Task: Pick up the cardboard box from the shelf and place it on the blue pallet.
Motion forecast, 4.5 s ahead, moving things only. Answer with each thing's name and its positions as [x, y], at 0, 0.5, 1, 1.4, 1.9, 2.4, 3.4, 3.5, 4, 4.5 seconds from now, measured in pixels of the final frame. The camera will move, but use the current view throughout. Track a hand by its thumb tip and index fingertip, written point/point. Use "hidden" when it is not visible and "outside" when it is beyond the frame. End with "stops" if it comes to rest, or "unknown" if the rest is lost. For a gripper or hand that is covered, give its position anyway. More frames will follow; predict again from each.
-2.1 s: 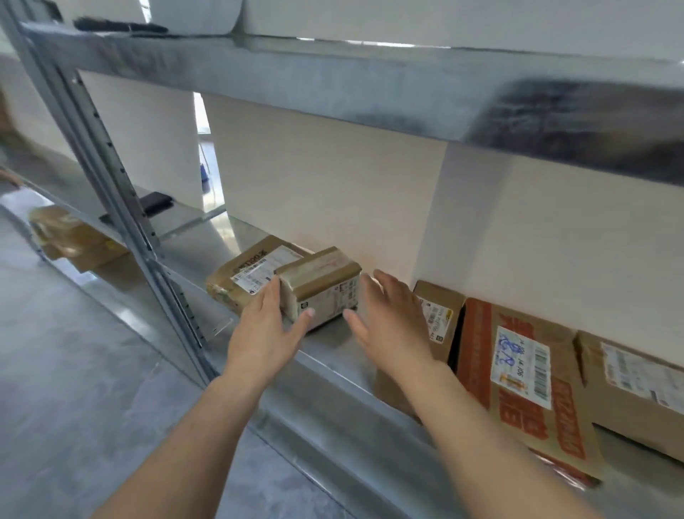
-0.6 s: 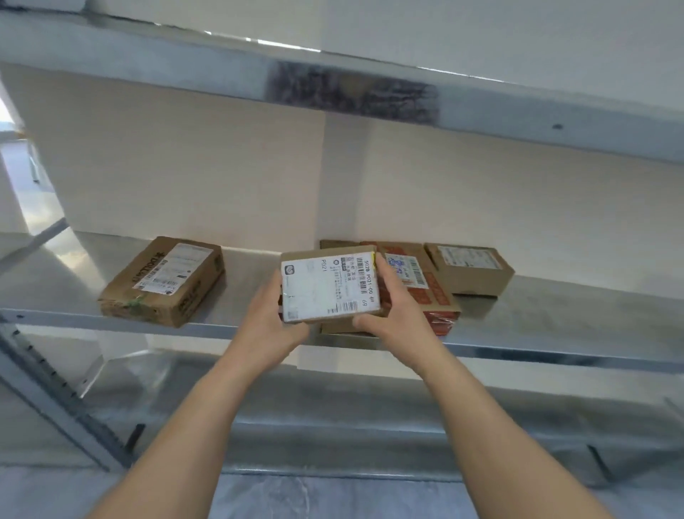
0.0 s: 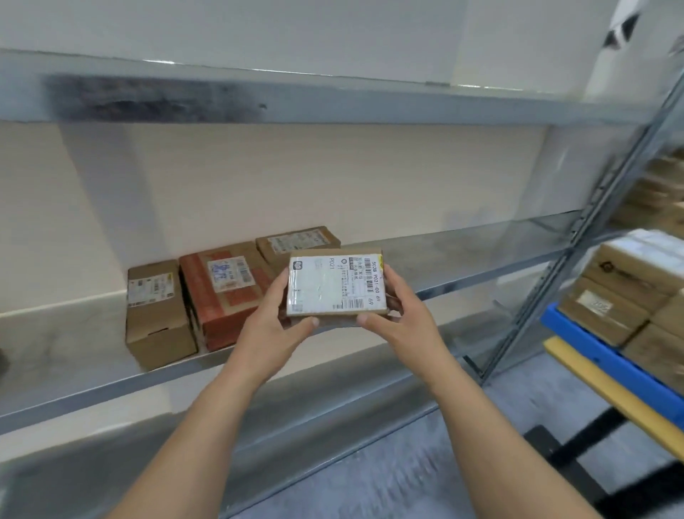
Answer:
small taped cardboard box with white label: [336, 284] [519, 254] [657, 245] outside outside outside outside stops
left hand: [316, 317]/[300, 257] [492, 278]/[483, 232] [619, 267]/[629, 221] [657, 228]/[669, 187] [679, 210]/outside [669, 221]/[679, 203] [667, 228]/[679, 215] [666, 228]/[680, 215] [673, 226]/outside [659, 232]/[663, 211]
right hand: [358, 315]/[375, 259] [540, 281]/[558, 245] [676, 278]/outside outside outside outside outside outside outside outside

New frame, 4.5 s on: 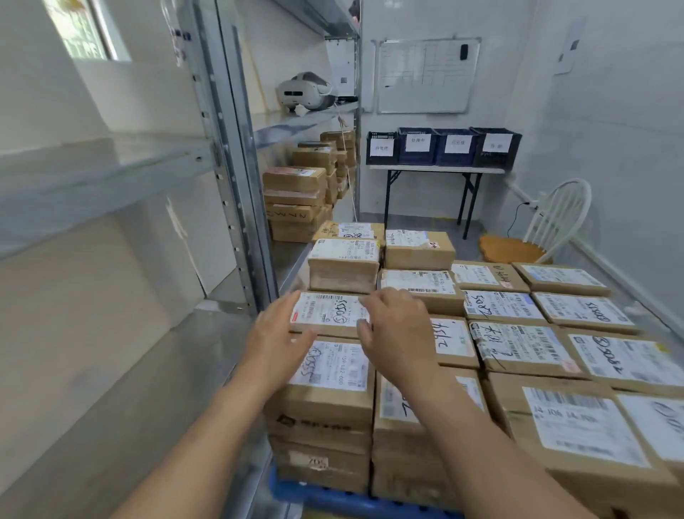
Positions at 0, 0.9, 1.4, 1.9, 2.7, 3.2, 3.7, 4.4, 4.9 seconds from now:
left hand: [312, 324]/[300, 286] outside unknown
right hand: [366, 324]/[369, 314] outside unknown

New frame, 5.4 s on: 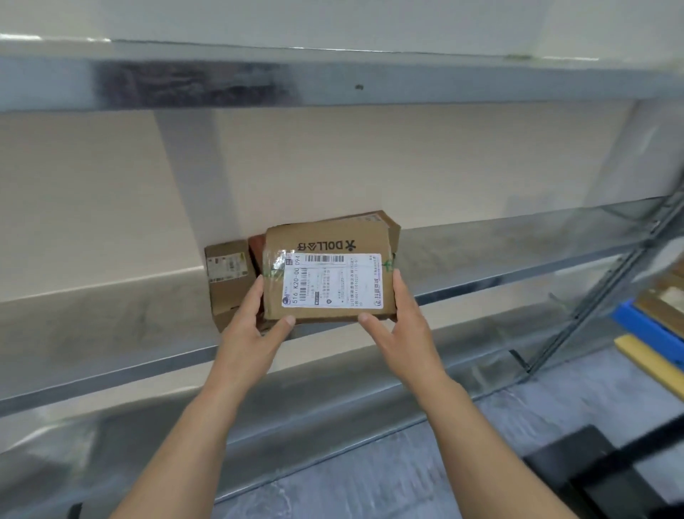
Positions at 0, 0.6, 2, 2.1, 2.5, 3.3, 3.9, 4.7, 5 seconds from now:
cardboard box printed DOLL: [328, 271] [563, 283] outside outside outside outside outside outside outside
left hand: [292, 316]/[275, 266] [517, 312]/[505, 261] outside outside outside outside outside outside outside
right hand: [359, 312]/[395, 264] [593, 333]/[653, 300] outside outside outside outside outside outside outside

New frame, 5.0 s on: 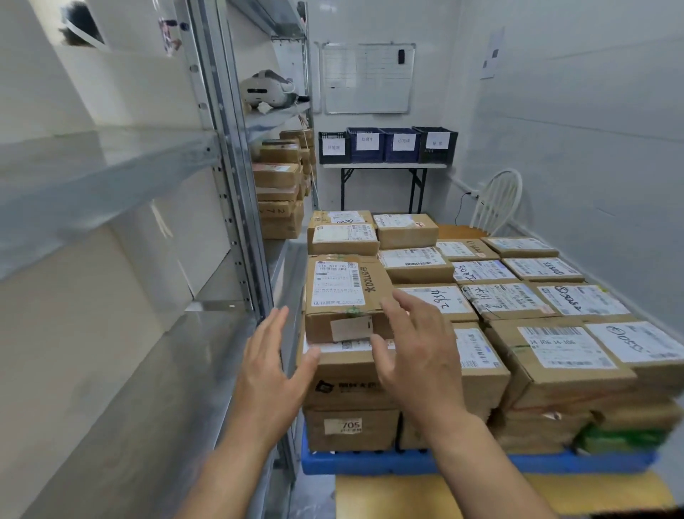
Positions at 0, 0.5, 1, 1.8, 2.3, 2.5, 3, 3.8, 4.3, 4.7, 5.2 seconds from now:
left hand: [318, 345]/[287, 297] outside/[195, 485] unknown
right hand: [377, 344]/[385, 303] [300, 511]/[293, 456] outside unknown

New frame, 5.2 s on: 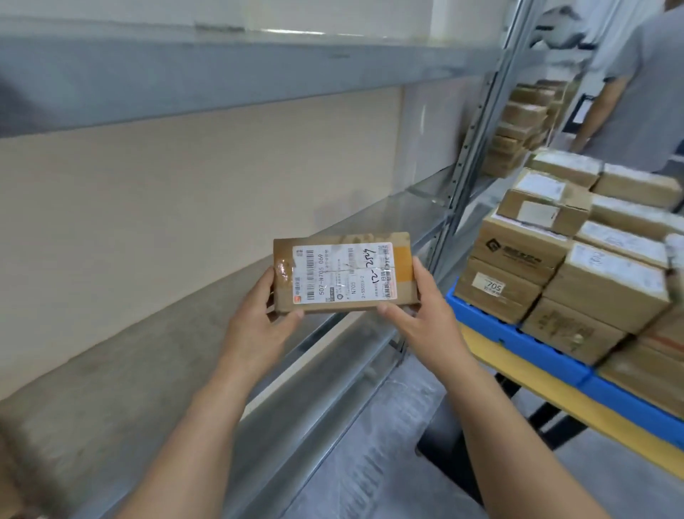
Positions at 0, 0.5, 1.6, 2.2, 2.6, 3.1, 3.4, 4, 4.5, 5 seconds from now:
cardboard box with orange tape: [343, 273] [531, 217] outside outside outside outside outside outside stops
left hand: [300, 311]/[299, 266] [490, 240]/[489, 194] outside outside outside outside outside outside [551, 251]/[503, 218] [388, 403]/[308, 382]
right hand: [373, 302]/[407, 251] [576, 244]/[615, 204] outside outside outside outside outside outside [557, 248]/[567, 206] [400, 382]/[396, 320]

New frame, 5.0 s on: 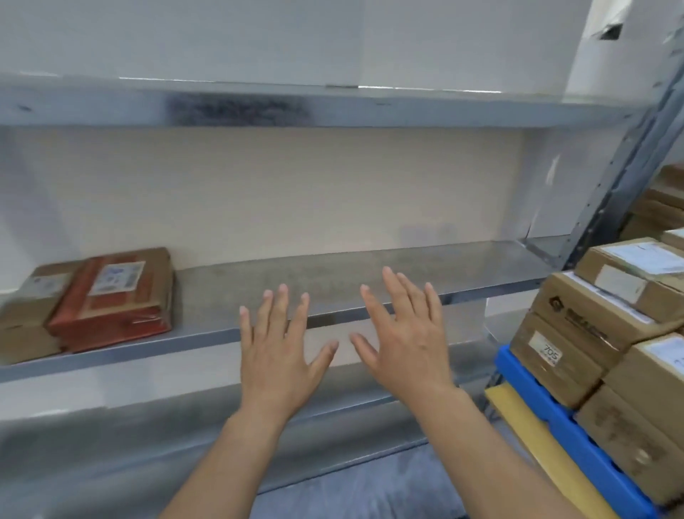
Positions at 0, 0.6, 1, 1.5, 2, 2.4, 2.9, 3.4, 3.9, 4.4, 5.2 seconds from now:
red-printed cardboard box: [115, 296] [115, 296] [115, 296] [131, 294] [139, 297] [187, 292] [313, 278] [511, 289] outside outside outside
left hand: [333, 334]/[300, 305] [180, 329]/[134, 308] [138, 318]/[84, 300] [81, 303]/[65, 315] [110, 339]/[96, 306] [150, 358]/[133, 301] [264, 346]/[261, 279] [442, 353]/[453, 283] outside outside outside
right hand: [356, 336]/[371, 291] [214, 323]/[216, 279] [197, 311]/[202, 277] [156, 290]/[167, 286] [168, 323]/[164, 294] [196, 348]/[195, 291] [308, 354]/[354, 287] [517, 389]/[604, 325] outside outside outside

